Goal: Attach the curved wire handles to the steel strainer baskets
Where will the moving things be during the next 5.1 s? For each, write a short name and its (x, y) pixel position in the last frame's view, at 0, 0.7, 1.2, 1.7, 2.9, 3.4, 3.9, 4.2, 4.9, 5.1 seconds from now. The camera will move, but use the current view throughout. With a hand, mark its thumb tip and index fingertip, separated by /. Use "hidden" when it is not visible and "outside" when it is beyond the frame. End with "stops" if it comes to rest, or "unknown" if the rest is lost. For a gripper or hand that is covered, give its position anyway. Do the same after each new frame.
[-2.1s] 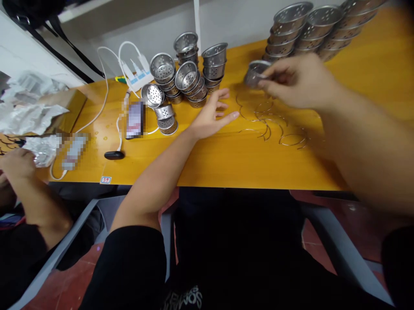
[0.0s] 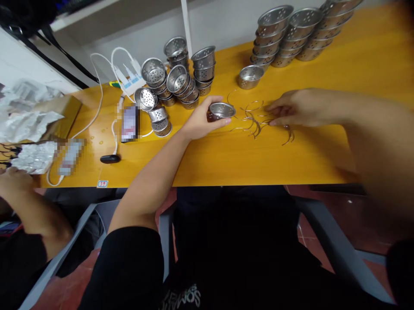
perforated steel strainer basket: (221, 111) (220, 109) (218, 104) (213, 105) (219, 102) (217, 103) (216, 104) (216, 104) (212, 99) (211, 101)
curved wire handle: hidden (262, 104) (249, 99) (243, 75) (223, 92) (221, 96) (219, 104) (218, 105) (214, 101) (214, 102)
left hand: (230, 122)/(222, 101) (228, 121)/(219, 93) (226, 116)/(217, 90) (228, 118)/(217, 90) (230, 121)/(220, 85) (228, 114)/(221, 94) (226, 116)/(220, 95) (225, 119)/(219, 95) (224, 111)/(212, 89) (224, 113)/(213, 90)
right hand: (269, 123)/(265, 115) (269, 109)/(268, 106) (262, 96)/(258, 97) (239, 69)/(242, 71) (222, 92)/(219, 88) (221, 93)/(222, 96) (220, 110)/(227, 103) (221, 114)/(228, 105) (219, 109)/(216, 103) (220, 111)/(216, 109)

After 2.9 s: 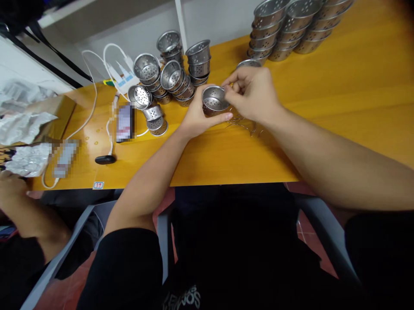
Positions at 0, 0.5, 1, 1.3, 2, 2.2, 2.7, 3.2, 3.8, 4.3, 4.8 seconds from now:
perforated steel strainer basket: (215, 99) (213, 100) (212, 101) (212, 100) (207, 96) (207, 98) (212, 91) (211, 92) (210, 92) (210, 92) hidden
perforated steel strainer basket: (248, 64) (248, 64) (248, 64) (248, 64) (248, 64) (248, 64) (248, 64) (248, 64) (247, 72) (243, 71) (216, 86)
curved wire handle: (219, 88) (216, 92) (215, 101) (213, 101) (210, 98) (209, 98) hidden hidden hidden hidden hidden
left hand: (226, 118)/(215, 81) (225, 111)/(216, 91) (223, 114)/(216, 92) (222, 116)/(215, 92) (220, 108)/(208, 86) (221, 110)/(208, 87) (220, 109)/(207, 83) (217, 99)/(207, 94) (216, 108)/(215, 105) (217, 112)/(216, 108) (220, 110)/(210, 85)
right hand: (217, 88)/(214, 84) (216, 89)/(218, 92) (215, 107)/(223, 99) (217, 110)/(224, 101) (215, 106)/(212, 100) (215, 108)/(212, 106) (215, 108)/(216, 101) (210, 109)/(216, 104) (250, 80)/(248, 69) (247, 80)/(247, 76) (228, 95)/(228, 89)

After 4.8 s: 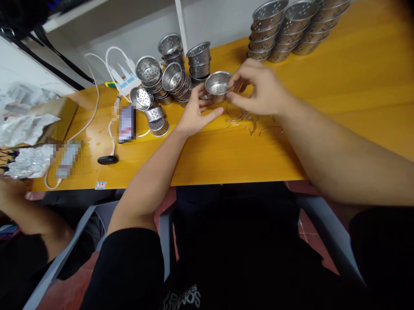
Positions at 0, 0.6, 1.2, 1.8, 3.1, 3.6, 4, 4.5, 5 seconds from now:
perforated steel strainer basket: (218, 86) (213, 98) (215, 98) (216, 95) (218, 97) (217, 99) (216, 100) (222, 103) (223, 105)
curved wire handle: hidden hidden (243, 103) (243, 95) (218, 85) (216, 85) (215, 90) (220, 98) (221, 101)
left hand: (220, 111)/(210, 86) (222, 114)/(212, 86) (226, 114)/(214, 88) (224, 111)/(214, 84) (226, 116)/(215, 81) (227, 116)/(214, 83) (227, 113)/(216, 88) (234, 121)/(219, 88) (236, 122)/(220, 93)
right hand: (229, 95)/(229, 90) (248, 116)/(250, 106) (252, 110)/(251, 109) (252, 101)/(249, 96) (223, 89)/(223, 91) (222, 89)/(225, 90) (215, 91)/(219, 92) (216, 86)/(220, 87) (219, 88)/(219, 91)

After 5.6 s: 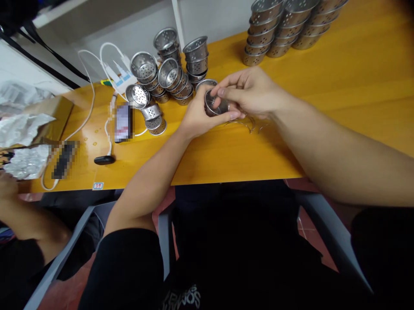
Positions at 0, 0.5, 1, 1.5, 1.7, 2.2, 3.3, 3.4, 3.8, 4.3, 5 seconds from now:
perforated steel strainer basket: (205, 84) (205, 84) (205, 84) (205, 84) (205, 84) (205, 84) (206, 92) (209, 95) (213, 101) stops
perforated steel strainer basket: (215, 103) (215, 104) (209, 103) (210, 103) (210, 103) (208, 97) (225, 68) (223, 71) (215, 90) stops
left hand: (235, 119)/(218, 95) (230, 123)/(220, 94) (223, 115)/(217, 94) (225, 118)/(216, 95) (225, 118)/(215, 95) (222, 107)/(210, 86) (215, 114)/(211, 99) (215, 113)/(211, 101) (214, 111)/(204, 91) stops
right hand: (211, 92)/(212, 95) (217, 95)/(214, 96) (216, 102)/(223, 100) (214, 108)/(222, 101) (216, 108)/(221, 103) (215, 97)/(218, 94) (221, 89)/(230, 82) (219, 92)/(227, 84) (214, 106)/(220, 98) (214, 106)/(217, 98) (215, 104)/(217, 99)

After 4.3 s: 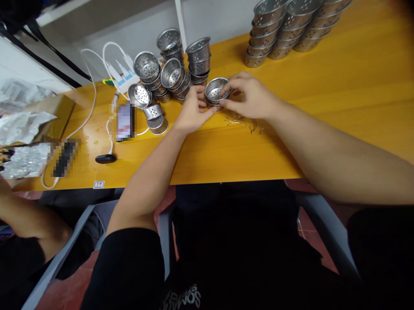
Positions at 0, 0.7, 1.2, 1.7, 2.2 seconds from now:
perforated steel strainer basket: (217, 90) (217, 91) (215, 83) stops
left hand: (215, 110)/(207, 92) (214, 110)/(207, 91) (216, 113)/(214, 105) stops
right hand: (216, 106)/(219, 98) (217, 104)/(219, 99) (212, 101)/(216, 84) (213, 98)/(217, 89) (215, 93)/(219, 92)

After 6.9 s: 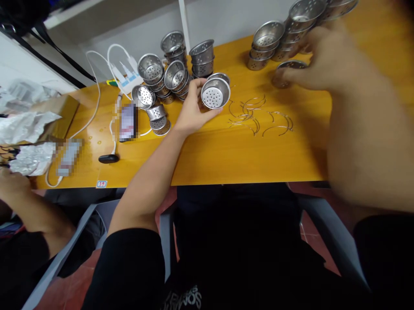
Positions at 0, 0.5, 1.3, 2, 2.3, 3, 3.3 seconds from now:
curved wire handle: hidden hidden hidden (245, 112) (249, 103) (252, 85) (245, 79)
left hand: (223, 108)/(209, 81) (223, 111)/(210, 82) (225, 111)/(211, 86) (225, 113)/(213, 84) (224, 114)/(213, 85) (225, 115)/(216, 79) (226, 117)/(214, 86)
right hand: (274, 81)/(281, 64) (259, 106)/(256, 105) (242, 119)/(246, 104) (257, 110)/(254, 111) (261, 107)/(258, 106) (262, 80)/(265, 81) (255, 83)/(258, 82)

